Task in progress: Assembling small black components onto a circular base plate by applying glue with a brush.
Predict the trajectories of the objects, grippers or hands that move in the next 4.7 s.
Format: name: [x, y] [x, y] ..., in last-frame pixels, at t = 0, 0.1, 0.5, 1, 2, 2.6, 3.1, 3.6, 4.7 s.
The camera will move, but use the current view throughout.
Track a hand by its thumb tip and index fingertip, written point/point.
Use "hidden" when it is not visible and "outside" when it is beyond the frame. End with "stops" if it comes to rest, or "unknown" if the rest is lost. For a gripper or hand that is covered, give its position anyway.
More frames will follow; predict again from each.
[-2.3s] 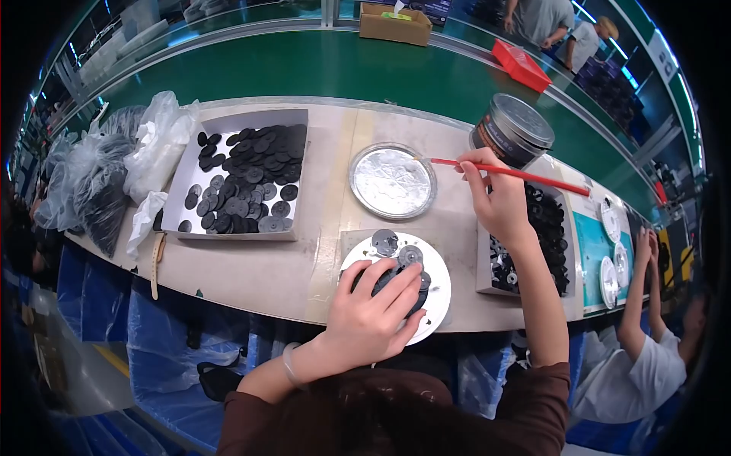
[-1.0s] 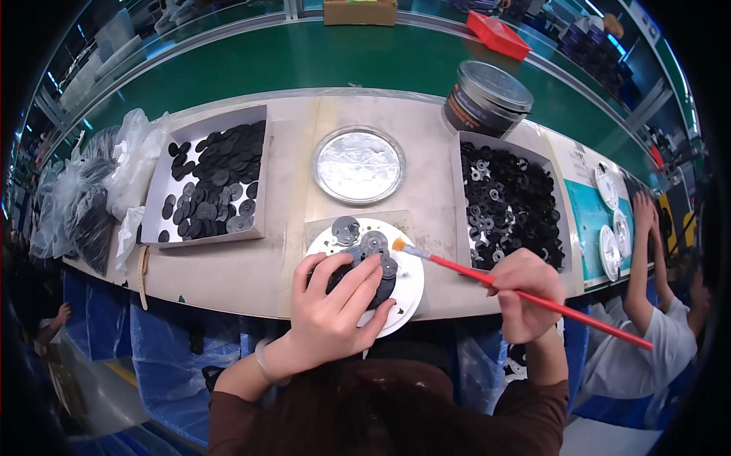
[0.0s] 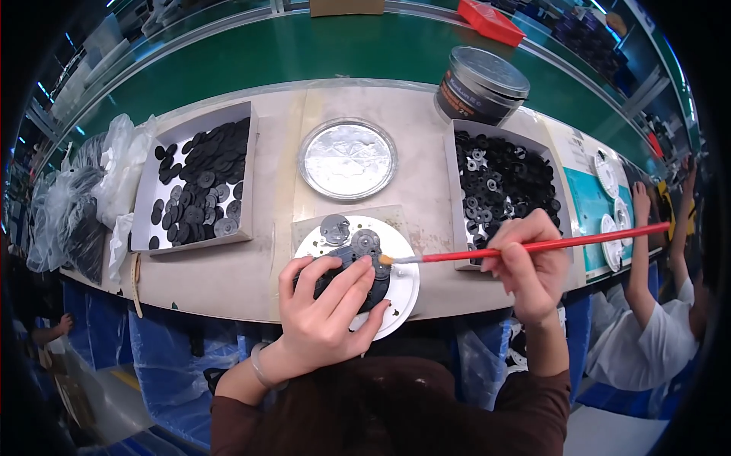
red-handled paintbrush: [514, 247] [518, 244] [508, 231] [508, 231] [443, 189] stops
white round base plate with black gears: [356, 277] [358, 277] [357, 276] [358, 278] [363, 279] [295, 83] [271, 59] [174, 86] [174, 86]
white round base plate with black gears: hidden hidden hidden hidden hidden hidden hidden [544, 322] [572, 329]
left hand: [374, 301]/[367, 275] [375, 301]/[367, 275] [371, 301]/[367, 274] [369, 302]/[367, 276] [369, 308]/[355, 282] [293, 85]/[285, 77] [288, 71]/[282, 69] [324, 241]/[337, 236] [367, 286]/[369, 277]
right hand: [512, 239]/[509, 244] [518, 236]/[513, 242] [512, 219]/[507, 229] [510, 217]/[509, 225] [551, 201]/[540, 191] [590, 269]/[583, 268] [577, 306]/[571, 306] [537, 332]/[541, 331] [595, 336]/[590, 320]

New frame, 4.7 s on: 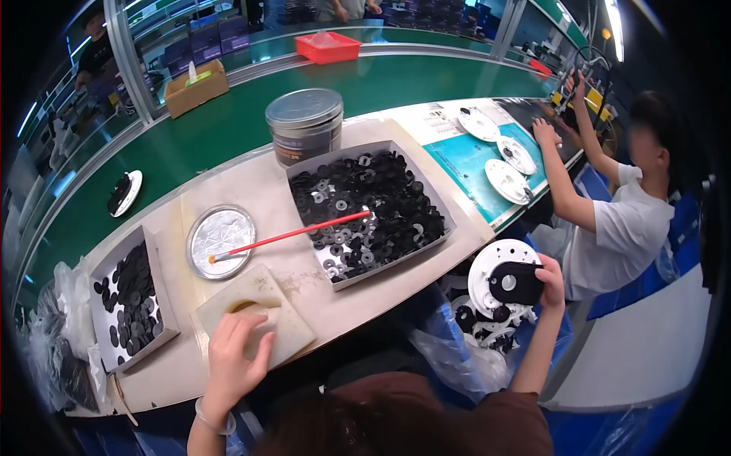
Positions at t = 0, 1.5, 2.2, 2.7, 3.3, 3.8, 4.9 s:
white round base plate with black gears: [506, 279] [243, 310] [250, 333] [251, 335] [254, 329] stops
left hand: [268, 335]/[265, 328] [273, 341]/[246, 321] [279, 352]/[255, 345] [268, 350]/[249, 345] [278, 342]/[257, 341] [287, 338]/[266, 335] [284, 340]/[266, 332]
right hand: [534, 272]/[521, 261] [306, 286]/[297, 271] [275, 292]/[263, 276] [273, 300]/[264, 287] [282, 298]/[266, 281] [177, 268]/[159, 253] [152, 270]/[153, 261]

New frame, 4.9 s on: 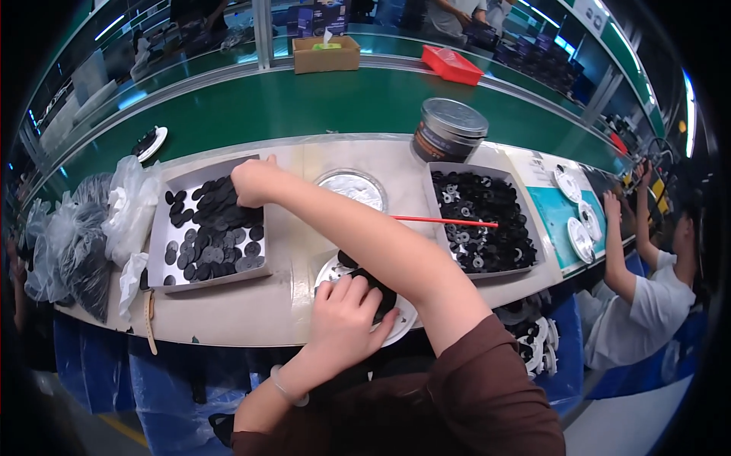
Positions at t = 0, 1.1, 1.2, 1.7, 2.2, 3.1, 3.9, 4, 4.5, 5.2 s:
left hand: [392, 312]/[378, 299] [389, 312]/[375, 268] [388, 312]/[375, 268] [385, 313]/[377, 275] [377, 311]/[371, 276] [382, 310]/[373, 278] [387, 312]/[372, 292] [387, 313]/[373, 292] [385, 313]/[385, 283] [379, 313]/[380, 286]
right hand: [242, 203]/[245, 194] [377, 251]/[387, 257] [377, 253]/[389, 259] [423, 229]/[430, 239] [509, 207]/[510, 201] [476, 178]/[481, 185] [393, 266]/[396, 283] [391, 267]/[399, 284] [453, 224]/[464, 241] [475, 197]/[475, 189]

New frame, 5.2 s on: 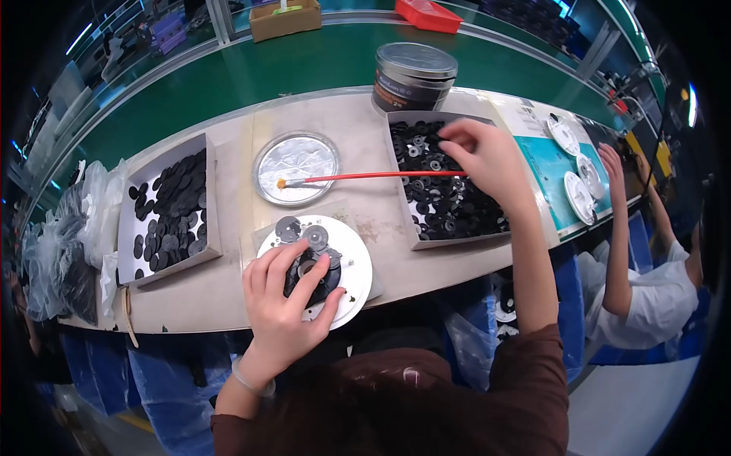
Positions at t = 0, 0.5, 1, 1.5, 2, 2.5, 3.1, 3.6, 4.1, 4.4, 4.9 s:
red-handled paintbrush: [375, 174] [375, 174] [375, 174] [375, 174] [375, 174] [375, 174] [374, 175] [371, 169] [331, 109] [350, 126] [385, 102]
small black gear: hidden hidden hidden [336, 218] [334, 243] [326, 251] [331, 258] stops
right hand: [446, 149]/[446, 140] [404, 153]/[403, 143] [414, 125]/[411, 126] [346, 217]/[342, 212] [337, 241]/[349, 246] [322, 248]/[348, 255] [435, 182]/[439, 159] [431, 167]/[438, 159] [303, 132]/[301, 126] [308, 153]/[310, 152] [344, 119]/[346, 120]

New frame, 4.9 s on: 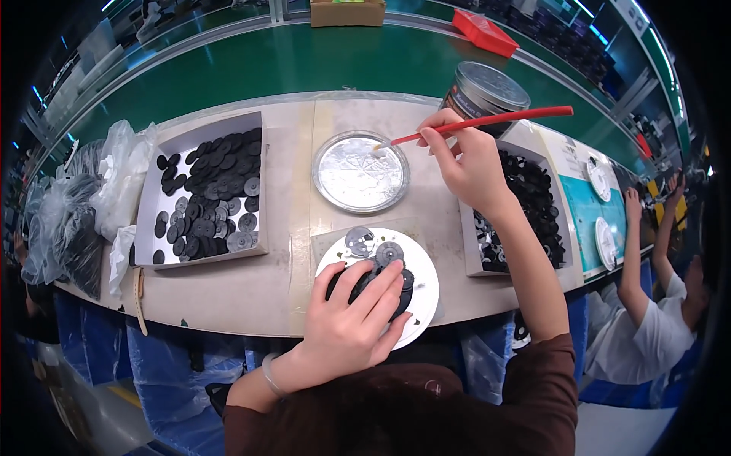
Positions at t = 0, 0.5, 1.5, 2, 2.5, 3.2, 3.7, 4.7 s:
red-handled paintbrush: [466, 124] [470, 141] [531, 254] [530, 270] [524, 249] [523, 246] [520, 240] [528, 260]
white round base plate with black gears: [378, 287] [376, 287] [364, 288] stops
right hand: [428, 133]/[427, 134] [435, 144]/[432, 144] [551, 234]/[535, 241] [512, 269]/[504, 262] [519, 244]/[506, 246] [516, 243]/[502, 243] [524, 231]/[510, 240] [533, 253]/[518, 255]

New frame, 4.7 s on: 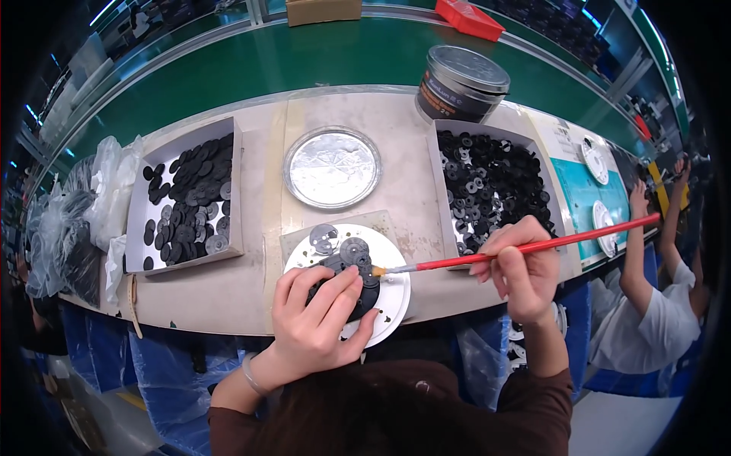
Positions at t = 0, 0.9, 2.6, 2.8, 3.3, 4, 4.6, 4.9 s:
red-handled paintbrush: [512, 251] [394, 170] stops
white round base plate with black gears: [347, 285] [330, 127] [207, 81] stops
white round base plate with black gears: hidden hidden [511, 320] [513, 320] [541, 336] [346, 278] [353, 282] [356, 281]
left hand: [362, 310]/[356, 282] [317, 126]/[295, 121] [346, 293]/[339, 298] [348, 291]/[341, 295] [360, 295]/[353, 293] [374, 301]/[345, 283] [387, 304]/[358, 292] [389, 301]/[363, 283]
right hand: [509, 244]/[495, 246] [572, 185]/[559, 178] [510, 328]/[504, 335] [518, 327]/[510, 330] [546, 315]/[547, 318] [411, 242]/[410, 229] [400, 249]/[388, 229] [358, 209]/[342, 189]

